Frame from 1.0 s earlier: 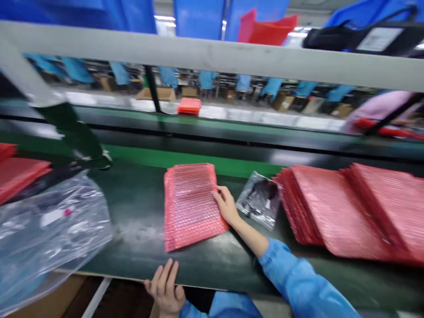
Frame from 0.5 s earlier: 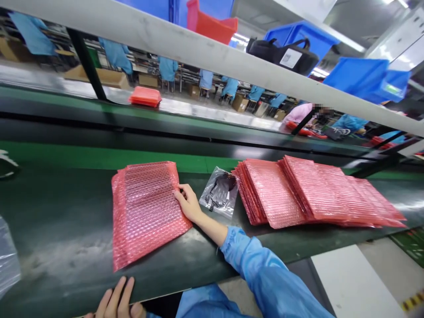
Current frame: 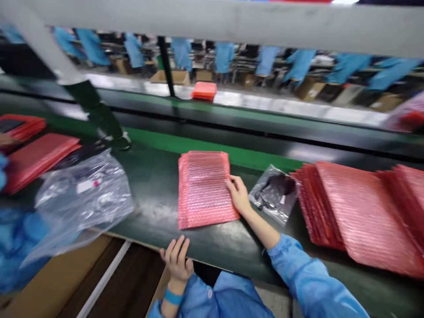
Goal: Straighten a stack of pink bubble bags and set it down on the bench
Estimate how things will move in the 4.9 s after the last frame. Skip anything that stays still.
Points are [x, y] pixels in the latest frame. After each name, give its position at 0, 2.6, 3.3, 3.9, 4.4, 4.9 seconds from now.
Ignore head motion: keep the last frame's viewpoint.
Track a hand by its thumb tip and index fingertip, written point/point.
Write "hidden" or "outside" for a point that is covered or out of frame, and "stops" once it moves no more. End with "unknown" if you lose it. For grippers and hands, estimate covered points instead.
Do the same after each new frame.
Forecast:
stack of pink bubble bags: [206, 188] [206, 188] [166, 175] [184, 171] stops
left hand: [183, 265]/[182, 243] [195, 224]/[193, 225] [164, 221]/[166, 211] [156, 165]/[155, 165] [152, 169]/[151, 168] [152, 174]/[154, 171]
right hand: [224, 183]/[223, 180] [174, 210]/[171, 201] [209, 169]/[209, 170] [210, 160]/[208, 159] stops

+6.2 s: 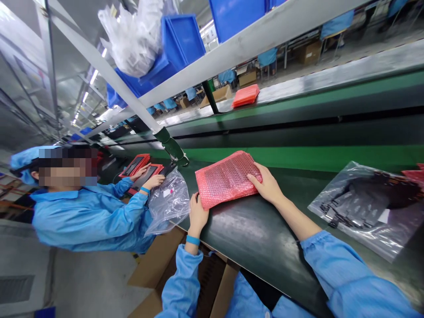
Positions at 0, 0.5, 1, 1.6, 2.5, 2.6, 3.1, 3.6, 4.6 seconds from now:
left hand: [205, 203]/[204, 194] [209, 204]/[211, 197] [210, 204]/[213, 200] [208, 203]/[211, 198] [210, 199]/[203, 183] [209, 198]/[201, 183] [206, 197]/[207, 189] [206, 200]/[208, 197] [201, 171]/[208, 176]
right hand: [249, 175]/[252, 163] [249, 173]/[253, 162] [248, 172]/[253, 161] [249, 172]/[253, 160] [248, 172]/[253, 160] [249, 172]/[253, 160] [248, 172]/[253, 160] [248, 175]/[252, 164] [249, 164]/[251, 166]

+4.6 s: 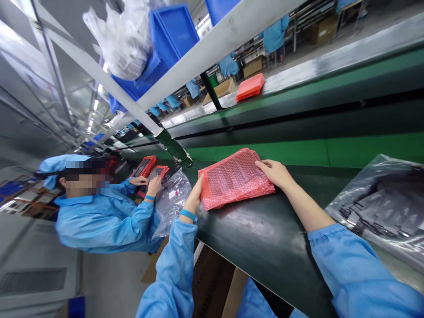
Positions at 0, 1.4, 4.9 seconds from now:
stack of pink bubble bags: [236, 178] [227, 184] [176, 163]
right hand: [255, 163]/[257, 165] [252, 153]/[247, 154] unknown

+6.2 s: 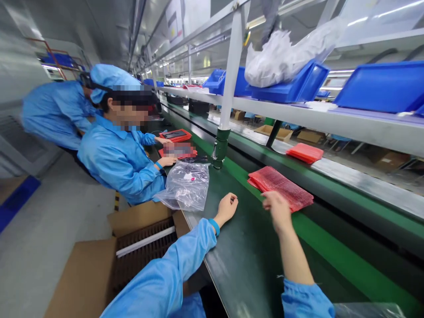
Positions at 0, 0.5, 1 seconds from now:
left hand: [236, 200]/[237, 200] [234, 196]/[234, 198] [237, 209]/[235, 210]
right hand: [265, 197]/[264, 199] [209, 233]/[218, 239] [225, 219]/[229, 226]

